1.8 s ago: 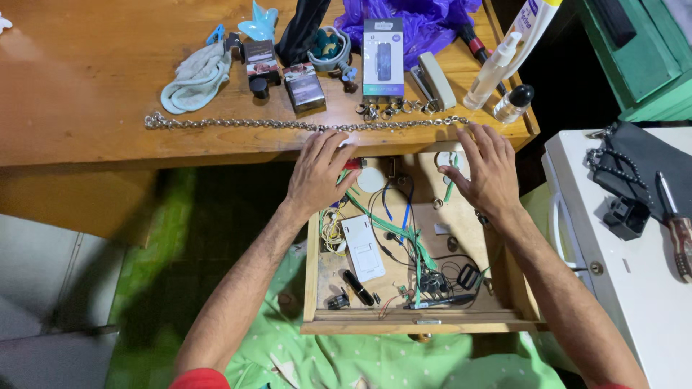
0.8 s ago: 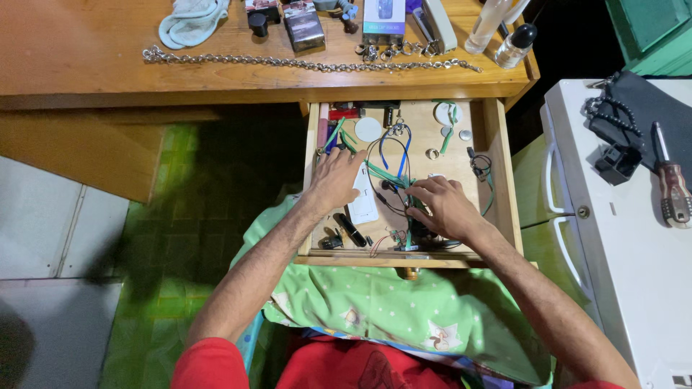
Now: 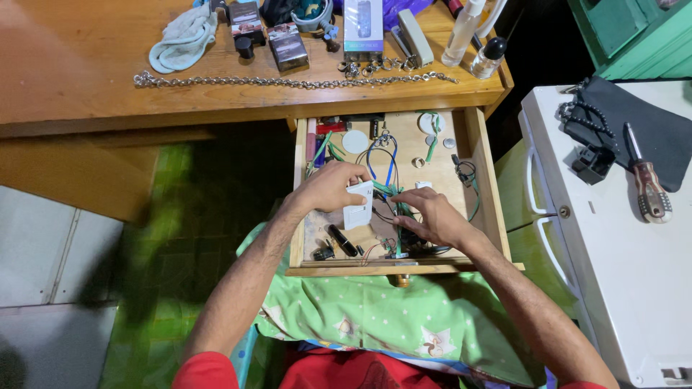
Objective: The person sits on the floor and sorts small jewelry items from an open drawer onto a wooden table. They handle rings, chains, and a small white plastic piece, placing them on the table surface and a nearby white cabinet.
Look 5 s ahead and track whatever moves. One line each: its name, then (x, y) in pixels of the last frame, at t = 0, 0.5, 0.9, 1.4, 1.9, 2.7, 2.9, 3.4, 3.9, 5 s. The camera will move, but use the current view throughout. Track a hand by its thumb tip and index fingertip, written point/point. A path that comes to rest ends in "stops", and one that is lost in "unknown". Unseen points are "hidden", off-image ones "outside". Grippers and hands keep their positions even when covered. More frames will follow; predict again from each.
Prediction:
white plastic phone stand: (358, 204) (399, 194) (454, 153) (577, 157) (621, 200) (618, 205) (619, 203) (617, 197) (615, 212) (615, 212)
left hand: (363, 204)/(366, 184) (411, 194)/(411, 177) (431, 136)/(427, 117) (482, 183)/(480, 173) (545, 228)/(547, 215) (561, 250)/(591, 223) (559, 248)/(590, 222) (541, 244)/(569, 219) (466, 198)/(466, 188) (383, 145)/(378, 137)
right hand: (395, 222)/(393, 199) (417, 217)/(408, 203) (487, 177)/(479, 160) (612, 179)/(617, 171) (652, 218)/(662, 222) (645, 238)/(644, 218) (645, 236)/(645, 216) (644, 230)/(640, 210) (558, 200)/(556, 189) (420, 162)/(421, 153)

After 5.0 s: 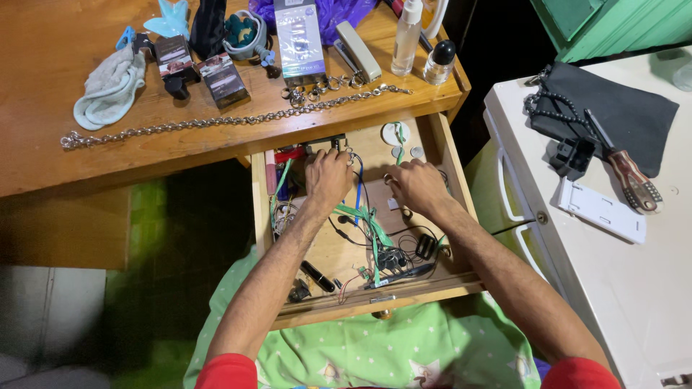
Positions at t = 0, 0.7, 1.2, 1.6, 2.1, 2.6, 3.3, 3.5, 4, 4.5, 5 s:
small linked metal key rings: (349, 156) (349, 158) (352, 162) (371, 180) (377, 178) (392, 180) (390, 197) (391, 200) (393, 204) (395, 206) (378, 194)
left hand: (351, 170)/(345, 162) (347, 165)/(342, 156) (347, 169)/(347, 164) (363, 181)/(359, 175) (366, 176)/(370, 169) (377, 180)/(380, 171) (378, 193)/(383, 185) (379, 195)/(384, 187) (385, 207)/(387, 190) (389, 213)/(393, 200) (369, 191)/(372, 187)
right hand: (391, 184)/(392, 174) (385, 185)/(384, 173) (387, 185)/(385, 175) (384, 190)/(382, 179) (395, 181)/(381, 180) (406, 190)/(396, 193) (403, 205)/(396, 201) (401, 205)/(396, 205) (402, 201)/(398, 212) (404, 198)/(396, 209) (406, 201)/(403, 202)

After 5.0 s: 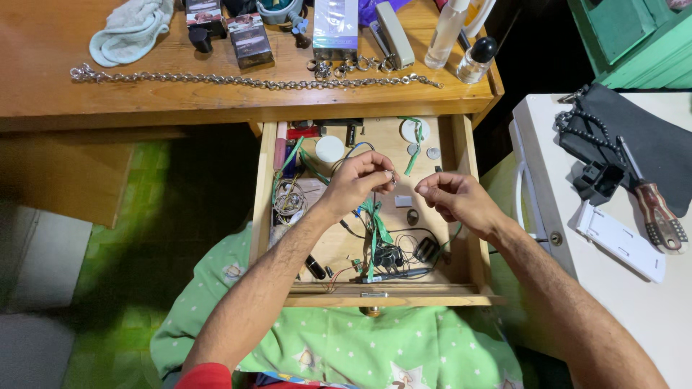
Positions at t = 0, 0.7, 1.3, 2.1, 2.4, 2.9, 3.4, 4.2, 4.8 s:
small linked metal key rings: (395, 180) (401, 182) (399, 196) stops
left hand: (386, 174)/(391, 171) (389, 178)/(389, 175) (395, 185)/(396, 183) (395, 184)/(397, 180) (396, 185)/(397, 180) (395, 187)/(397, 182) (399, 187)/(397, 184) stops
right hand: (423, 190)/(419, 192) (417, 192)/(413, 195) (409, 198)/(406, 184) (416, 202)/(415, 193) (422, 205)/(412, 193) (420, 205)/(414, 193) (419, 207)/(413, 196) (411, 200)/(413, 190) (406, 212)/(407, 202)

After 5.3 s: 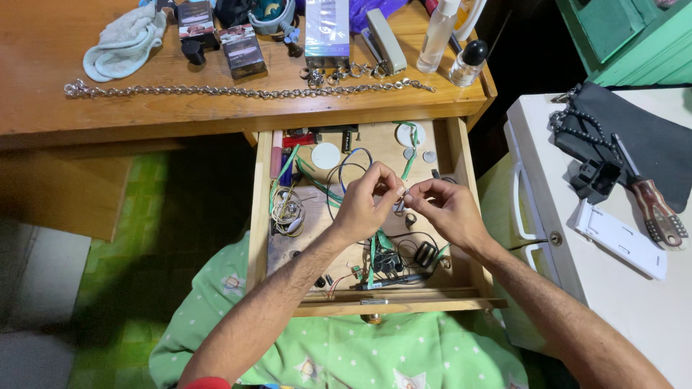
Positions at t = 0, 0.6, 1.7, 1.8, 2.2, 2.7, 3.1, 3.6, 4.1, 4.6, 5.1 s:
small linked metal key rings: (401, 202) (402, 199) (401, 210) (402, 210) (401, 212) (402, 202) (424, 188) (512, 188) (632, 196) (633, 192) (645, 190)
left hand: (401, 188)/(392, 187) (398, 188)/(392, 183) (393, 232)/(389, 216) (392, 233)/(389, 218) (387, 226)/(389, 212) (398, 198)/(397, 192) (421, 188)/(425, 179) (484, 208)/(484, 193) (552, 261)/(556, 245) (586, 281)/(588, 266) (610, 298)/(611, 277)
right hand: (410, 200)/(409, 197) (411, 200)/(407, 195) (411, 210)/(410, 206) (411, 210)/(410, 206) (411, 211)/(411, 208) (411, 215)/(403, 193) (429, 183)/(418, 201) (527, 183)/(514, 180) (646, 198)/(637, 187) (631, 195)/(629, 185) (624, 194)/(629, 182)

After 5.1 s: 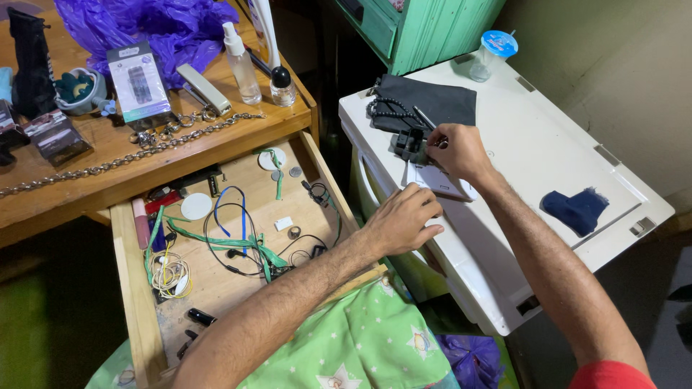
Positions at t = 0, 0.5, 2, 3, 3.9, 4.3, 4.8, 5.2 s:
small linked metal key rings: (441, 144) hidden (384, 153) (344, 167) (339, 178) (337, 185) stops
left hand: (440, 231)/(436, 215) (442, 230)/(437, 214) (382, 171)/(380, 161) (329, 177)/(335, 177) (308, 180)/(309, 183) (330, 196)/(331, 193) (332, 198)/(327, 187) (322, 186)/(336, 196)
right hand: (430, 151)/(431, 141) (426, 151)/(427, 143) (400, 138)/(394, 132) (359, 149)/(351, 143) (356, 166)/(348, 160) (352, 174)/(344, 169) (351, 184)/(347, 169) (351, 185)/(348, 171)

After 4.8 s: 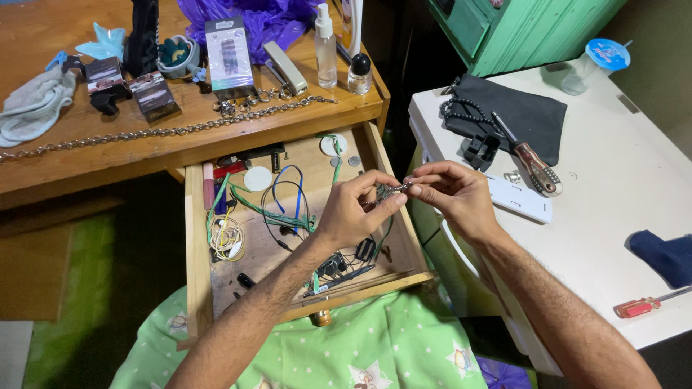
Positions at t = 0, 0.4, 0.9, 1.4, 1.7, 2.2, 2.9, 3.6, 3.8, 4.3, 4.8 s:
small linked metal key rings: (401, 188) (403, 187) (407, 183) (405, 186) (405, 190) (403, 191) (405, 188) (442, 158) (476, 150) (506, 157) (509, 156)
left hand: (400, 200)/(395, 188) (391, 187)/(401, 199) (400, 192)/(398, 186) (399, 193)/(396, 188) (400, 204)/(397, 193) (394, 194)/(394, 190) (403, 197)/(398, 192) (430, 168)/(427, 163) (459, 158)/(460, 151) (488, 175)/(484, 169) (501, 173)/(500, 160)
right hand: (419, 190)/(416, 174) (419, 190)/(418, 176) (418, 182)/(411, 174) (417, 190)/(411, 181) (419, 188)/(412, 184) (412, 194)/(402, 186) (415, 188)/(408, 190) (461, 155)/(456, 156) (491, 146)/(488, 145) (525, 150)/(525, 142) (523, 155)/(519, 149)

